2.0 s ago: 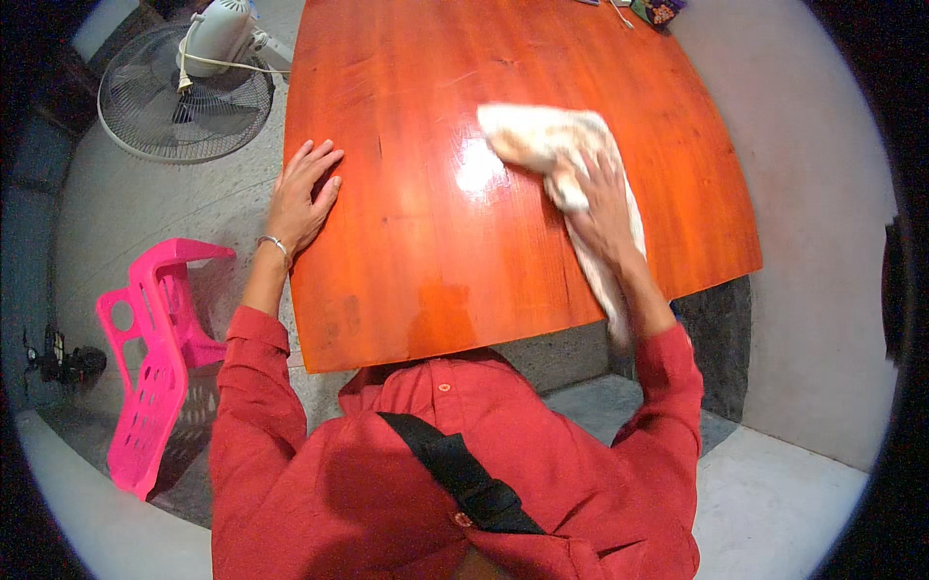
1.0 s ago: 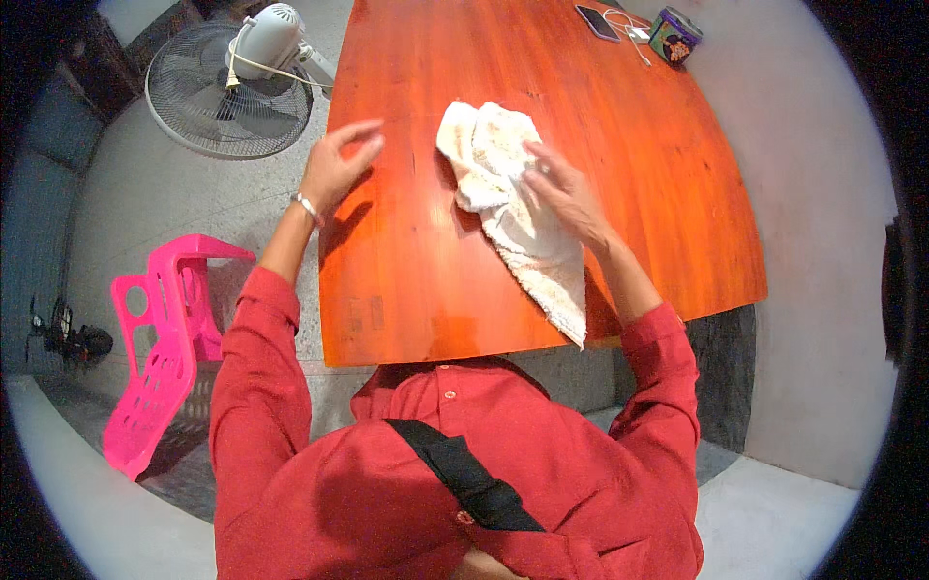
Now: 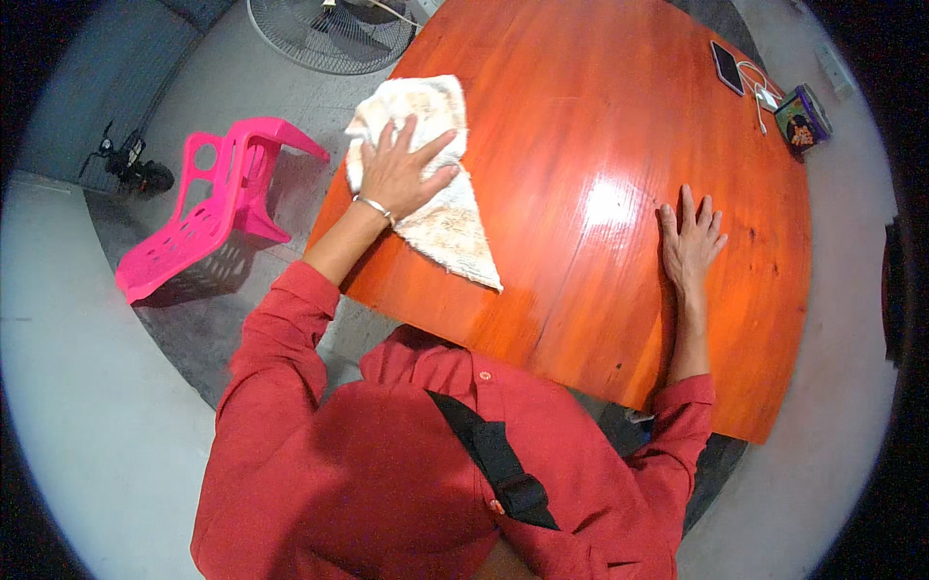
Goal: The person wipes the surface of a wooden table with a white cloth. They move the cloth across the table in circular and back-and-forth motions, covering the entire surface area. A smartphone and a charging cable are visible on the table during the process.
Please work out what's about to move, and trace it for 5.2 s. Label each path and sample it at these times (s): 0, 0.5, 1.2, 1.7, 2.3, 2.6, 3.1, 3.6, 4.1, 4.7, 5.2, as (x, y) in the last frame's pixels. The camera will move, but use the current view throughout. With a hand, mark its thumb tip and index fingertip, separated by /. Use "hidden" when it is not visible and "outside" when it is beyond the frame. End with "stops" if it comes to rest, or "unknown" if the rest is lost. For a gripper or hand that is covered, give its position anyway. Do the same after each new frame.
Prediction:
white cloth: (421, 171) (383, 191) (427, 131) (360, 202) (366, 205) (423, 240) (395, 146) (439, 121) (443, 111) (513, 156) (468, 155)
left hand: (452, 173)/(452, 134) (400, 192)/(410, 158) (448, 127)/(459, 97) (382, 227)/(393, 188) (394, 216)/(402, 176) (421, 295)/(451, 261) (411, 175)/(438, 153) (460, 127)/(462, 91) (440, 116)/(468, 91) (518, 172)/(547, 152) (523, 122)/(504, 105)

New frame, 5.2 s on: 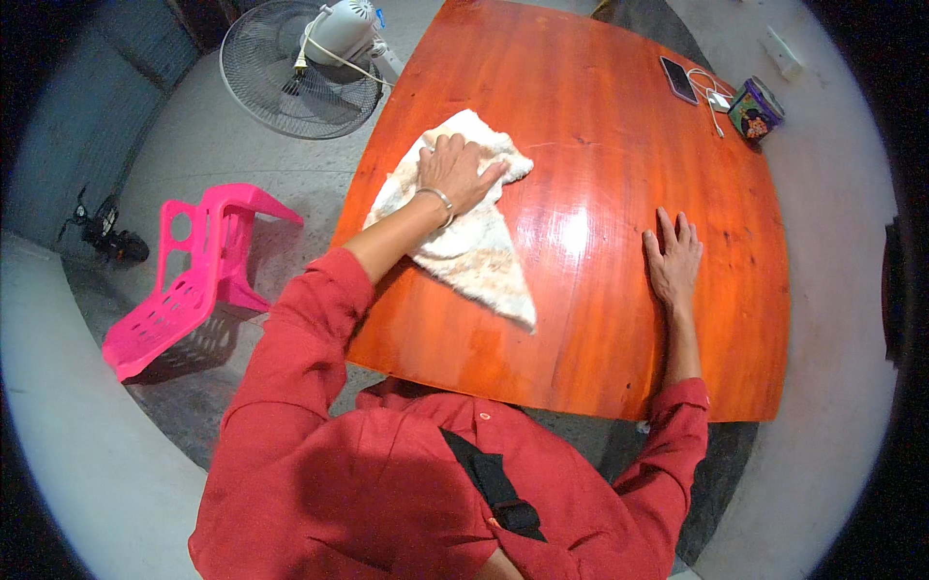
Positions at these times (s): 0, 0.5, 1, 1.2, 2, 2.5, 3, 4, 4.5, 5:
white cloth: (454, 210) (412, 180) (493, 227) (422, 171) (460, 197) (448, 256) (511, 244) (508, 244) (518, 196) (498, 226)
left hand: (503, 171)/(481, 156) (439, 146)/(437, 124) (542, 223)/(558, 199) (453, 138)/(453, 118) (510, 173)/(516, 152) (489, 260)/(511, 239) (569, 221)/(575, 198) (540, 216)/(543, 179) (490, 211)/(519, 155) (476, 188)/(479, 161)
right hand: (649, 233)/(666, 210) (646, 235)/(665, 214) (651, 240)/(668, 218) (646, 237)/(663, 215) (645, 232)/(664, 211) (645, 233)/(665, 212) (650, 230)/(669, 206) (539, 288)/(538, 237) (547, 214)/(552, 185) (455, 279)/(462, 233)

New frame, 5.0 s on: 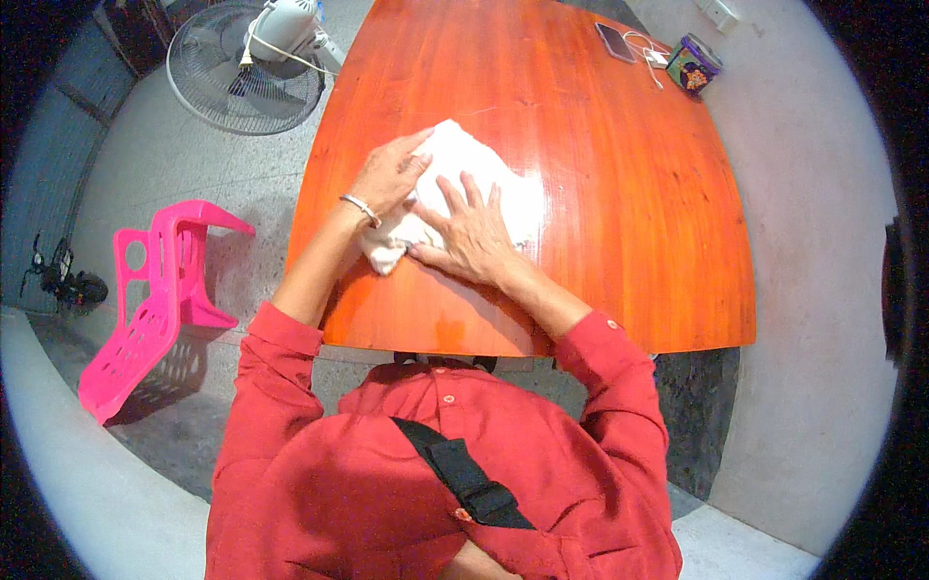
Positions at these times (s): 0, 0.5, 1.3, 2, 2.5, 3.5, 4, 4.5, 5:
white cloth: (453, 191) (446, 171) (496, 224) (510, 171) (538, 161) (609, 221) (540, 281) (580, 236) (707, 280)
left hand: (427, 157)/(427, 133) (331, 137)/(314, 129) (333, 129)/(321, 138) (331, 126)/(321, 135) (334, 125)/(323, 134) (329, 127)/(323, 137) (319, 128)/(316, 133) stops
right hand: (417, 248)/(418, 203) (409, 221)/(413, 185) (483, 261)/(481, 233) (452, 220)/(498, 188) (547, 190)/(543, 153) (606, 247)/(616, 221) (539, 310)/(538, 272) (565, 266)/(573, 236) (701, 278)/(710, 263)

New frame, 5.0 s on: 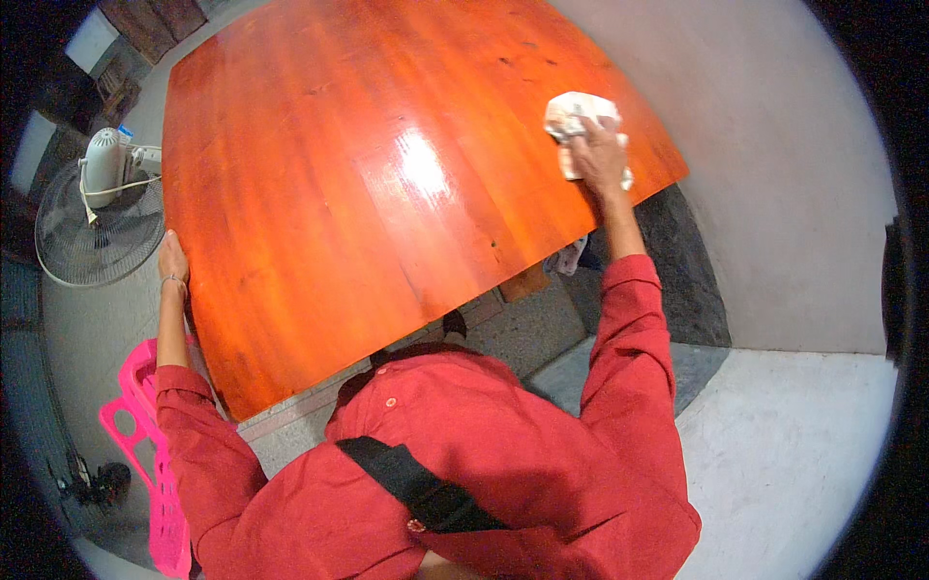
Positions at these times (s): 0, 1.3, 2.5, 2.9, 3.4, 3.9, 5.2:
white cloth: (586, 133) (616, 104) (620, 118) (495, 104) (545, 53) (533, 84) (428, 184)
left hand: (170, 229)/(174, 235) (166, 239)/(171, 248) (168, 245)/(173, 255) (163, 250)/(170, 254) (167, 244)/(172, 250) stops
right hand: (578, 136)/(579, 116) (613, 101)/(616, 85) (626, 130)/(620, 114) (507, 126)/(492, 104) (539, 55)/(538, 44) (541, 99)/(526, 83) (447, 213)/(417, 189)

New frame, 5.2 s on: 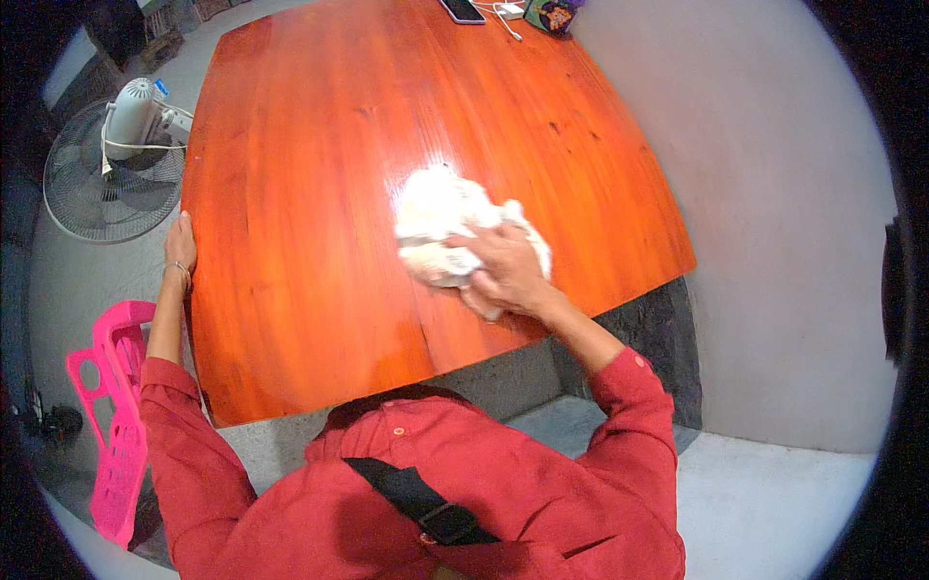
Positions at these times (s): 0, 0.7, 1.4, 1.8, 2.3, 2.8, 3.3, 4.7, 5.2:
white cloth: (464, 239) (425, 309) (477, 263) (559, 262) (467, 269) (636, 238) (517, 281) (560, 233) (504, 288)
right hand: (475, 271)/(453, 241) (422, 339)/(409, 302) (458, 291)/(458, 257) (550, 285)/(559, 259) (454, 304)/(452, 268) (626, 240)/(637, 227) (514, 312)/(511, 276) (556, 254)/(556, 226) (504, 318)/(493, 282)

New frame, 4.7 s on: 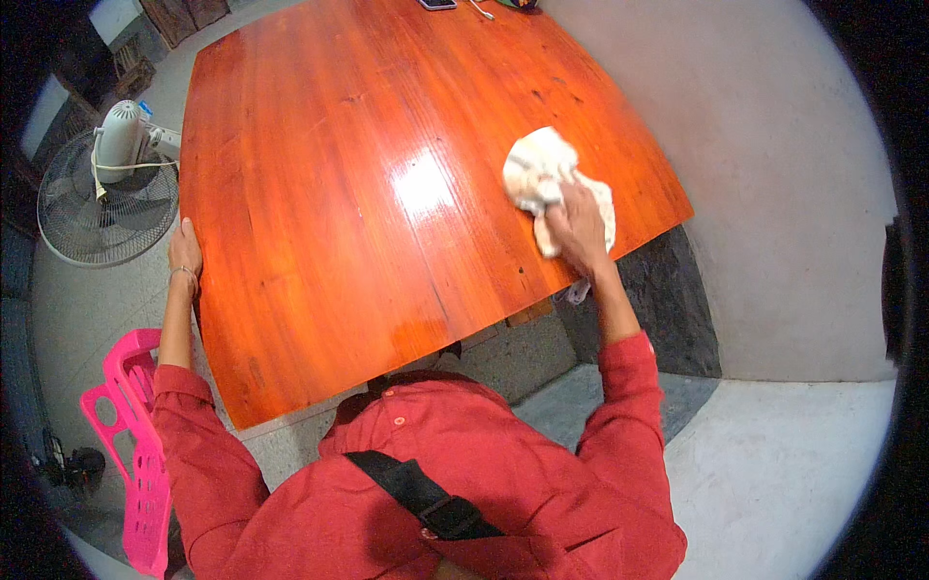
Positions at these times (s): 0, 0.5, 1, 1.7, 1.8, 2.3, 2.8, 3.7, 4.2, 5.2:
white cloth: (555, 188) (509, 245) (457, 245) (509, 240) (557, 209) (462, 235) (471, 145) (488, 139) (387, 113) (400, 299)
right hand: (553, 209)/(549, 182) (514, 275)/(498, 241) (462, 278)/(442, 240) (510, 273)/(497, 233) (557, 234)/(554, 202) (469, 265)/(444, 233) (472, 167)/(467, 144) (494, 158)/(477, 142) (381, 130)/(378, 110) (404, 338)/(381, 299)

